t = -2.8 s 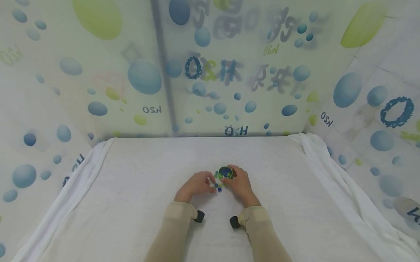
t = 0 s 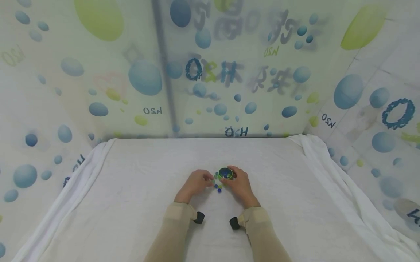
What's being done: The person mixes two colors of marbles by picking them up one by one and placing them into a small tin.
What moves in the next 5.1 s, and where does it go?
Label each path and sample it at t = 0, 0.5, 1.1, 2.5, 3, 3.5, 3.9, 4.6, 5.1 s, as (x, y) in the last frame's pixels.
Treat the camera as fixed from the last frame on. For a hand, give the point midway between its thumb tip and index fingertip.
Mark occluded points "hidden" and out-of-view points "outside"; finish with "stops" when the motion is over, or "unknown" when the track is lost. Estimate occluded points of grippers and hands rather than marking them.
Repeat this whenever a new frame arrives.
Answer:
green glass marble: (214, 180) (215, 173) (217, 168) (208, 189) (208, 189) (208, 189) (208, 189) (209, 187) (210, 184)
left hand: (210, 182) (211, 174) (214, 168) (211, 169) (210, 182) (207, 188) (206, 189) (205, 189) (205, 185)

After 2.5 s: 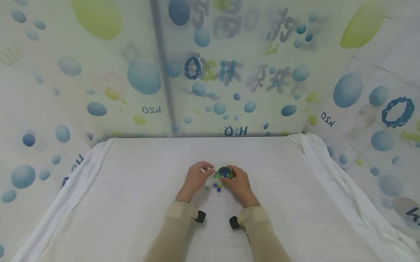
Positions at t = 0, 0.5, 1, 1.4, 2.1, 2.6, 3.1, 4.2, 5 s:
green glass marble: (207, 188) (207, 188) (207, 188) (207, 188) (208, 186) (209, 183) (212, 175) (218, 166) hidden
left hand: (210, 169) (210, 182) (206, 187) (206, 188) (204, 188) (205, 185) (209, 176) (216, 166) (215, 167)

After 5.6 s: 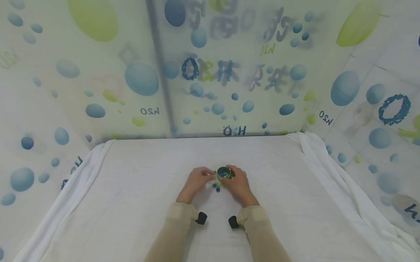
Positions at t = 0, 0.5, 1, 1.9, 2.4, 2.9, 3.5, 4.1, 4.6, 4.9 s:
blue glass marble: (215, 186) (215, 186) (215, 184) (214, 182) (214, 179) (214, 176) (214, 172) (216, 168) stops
left hand: (211, 175) (211, 181) (210, 185) (210, 182) (210, 180) (210, 176) (211, 172) (213, 168) stops

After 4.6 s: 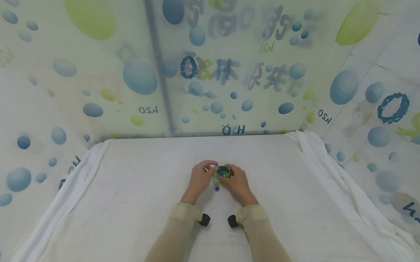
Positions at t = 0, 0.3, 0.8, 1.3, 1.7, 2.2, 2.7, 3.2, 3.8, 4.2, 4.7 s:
left hand: (214, 165) (215, 166) (215, 166) (212, 168) (211, 171) (211, 176) (213, 179) (213, 184) (214, 187) stops

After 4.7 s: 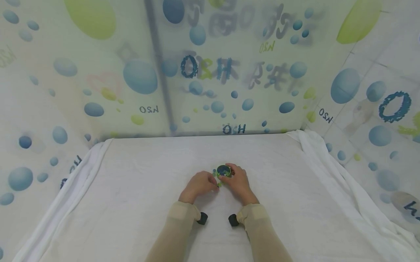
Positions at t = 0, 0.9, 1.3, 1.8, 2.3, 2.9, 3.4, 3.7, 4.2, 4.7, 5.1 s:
blue glass marble: (217, 187) (216, 184) (215, 177) (215, 169) (216, 162) (217, 162) hidden hidden hidden hidden hidden
left hand: (214, 188) (212, 184) (210, 177) (211, 169) (212, 163) (214, 163) (215, 164) (214, 165) (213, 169) (212, 174) (213, 178)

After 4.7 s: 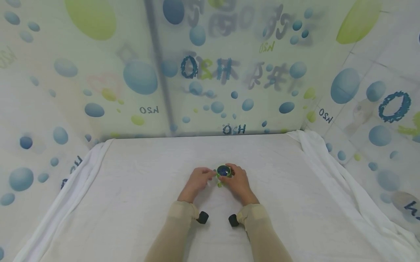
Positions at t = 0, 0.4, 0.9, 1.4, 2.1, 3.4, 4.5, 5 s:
yellow-green glass marble: (219, 185) (219, 185) (219, 185) (220, 184) (219, 184) (216, 177) (219, 166) (220, 168)
left hand: (212, 174) (213, 178) (216, 182) (217, 185) (216, 185) (213, 177) (216, 166) (216, 167)

